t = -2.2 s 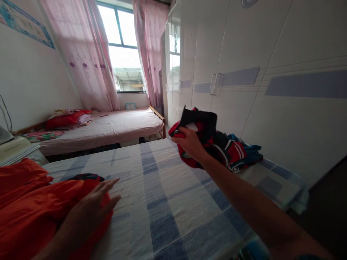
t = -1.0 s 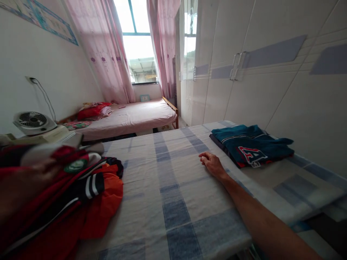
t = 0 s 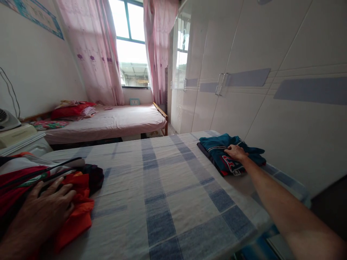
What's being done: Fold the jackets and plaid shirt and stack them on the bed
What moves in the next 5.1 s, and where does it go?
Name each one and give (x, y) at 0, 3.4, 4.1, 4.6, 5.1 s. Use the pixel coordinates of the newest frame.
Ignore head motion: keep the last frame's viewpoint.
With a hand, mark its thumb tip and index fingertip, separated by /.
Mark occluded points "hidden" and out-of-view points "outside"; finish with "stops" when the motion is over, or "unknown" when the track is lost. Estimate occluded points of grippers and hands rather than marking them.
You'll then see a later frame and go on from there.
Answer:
teal and gray varsity jacket: (230, 151) outside stops
black hooded jacket with red print: (213, 160) hidden (154, 134) (90, 155) outside
left hand: (70, 200)/(76, 197) (94, 183)/(94, 186) (132, 169)/(129, 147) unknown

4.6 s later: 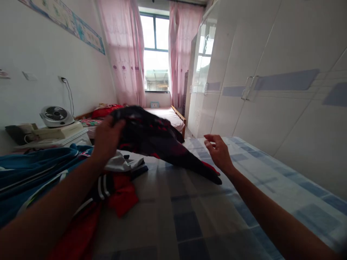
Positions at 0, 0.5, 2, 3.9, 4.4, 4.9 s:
black hooded jacket with red print: (119, 157) (68, 172) (174, 207) hidden (210, 213) (193, 158)
right hand: (206, 141)/(204, 137) (209, 169)/(206, 166) (209, 163)/(200, 171) unknown

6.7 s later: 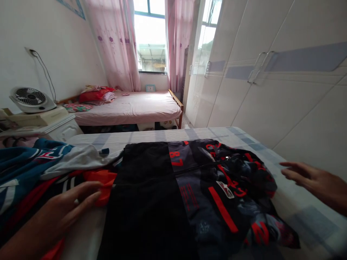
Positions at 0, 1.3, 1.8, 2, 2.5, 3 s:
black hooded jacket with red print: (187, 195) (187, 195) (191, 204) (187, 198) (187, 189) (189, 186)
right hand: (278, 171)/(275, 167) (263, 169)/(256, 167) (205, 160)/(206, 161) (214, 128)/(211, 128) (238, 145)/(239, 144) (250, 148)/(249, 149)

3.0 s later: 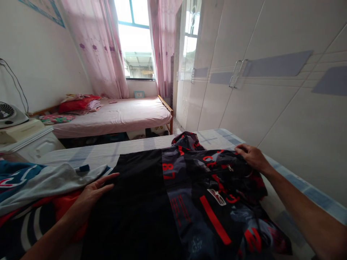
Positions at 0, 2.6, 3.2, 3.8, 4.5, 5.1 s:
black hooded jacket with red print: (179, 199) (176, 192) (176, 193) (177, 190) stops
left hand: (121, 185)/(119, 173) (97, 243)/(106, 231) (123, 234)/(127, 207) (189, 192)/(190, 181) (196, 190)/(196, 181) (198, 179)/(195, 182)

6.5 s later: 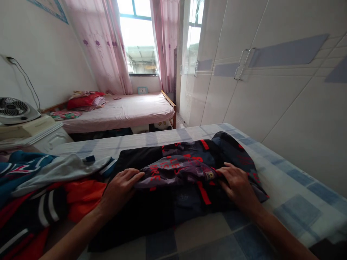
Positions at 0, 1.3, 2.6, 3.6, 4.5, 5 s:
black hooded jacket with red print: (176, 184) (177, 183) (172, 184) (171, 178) (176, 177) (178, 208)
left hand: (136, 181)/(144, 173) (161, 192)/(168, 176) (161, 193)/(167, 176) (161, 192)/(165, 176) (111, 212)/(133, 196) outside/(128, 254)
right hand: (221, 177)/(217, 170) (199, 142)/(199, 145) (198, 148)/(200, 154) (217, 134)/(218, 126) (248, 167)/(246, 167) (283, 196)/(276, 181)

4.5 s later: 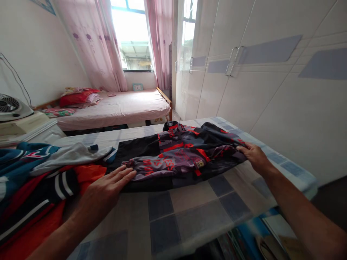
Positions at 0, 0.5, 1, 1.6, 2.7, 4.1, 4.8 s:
black hooded jacket with red print: (173, 159) (176, 182) (175, 179) (175, 184) (168, 170) (187, 175) (183, 177)
left hand: (119, 186)/(137, 175) (125, 244)/(136, 213) (137, 226)/(145, 202) (135, 201)/(140, 188) (120, 146)/(122, 146) (185, 134)/(183, 136) (171, 156)/(160, 141)
right hand: (235, 150)/(234, 150) (261, 170)/(257, 160) (241, 181)/(232, 180) (217, 175)/(211, 175) (203, 126)/(200, 125) (225, 157)/(218, 154) (222, 158)/(217, 153)

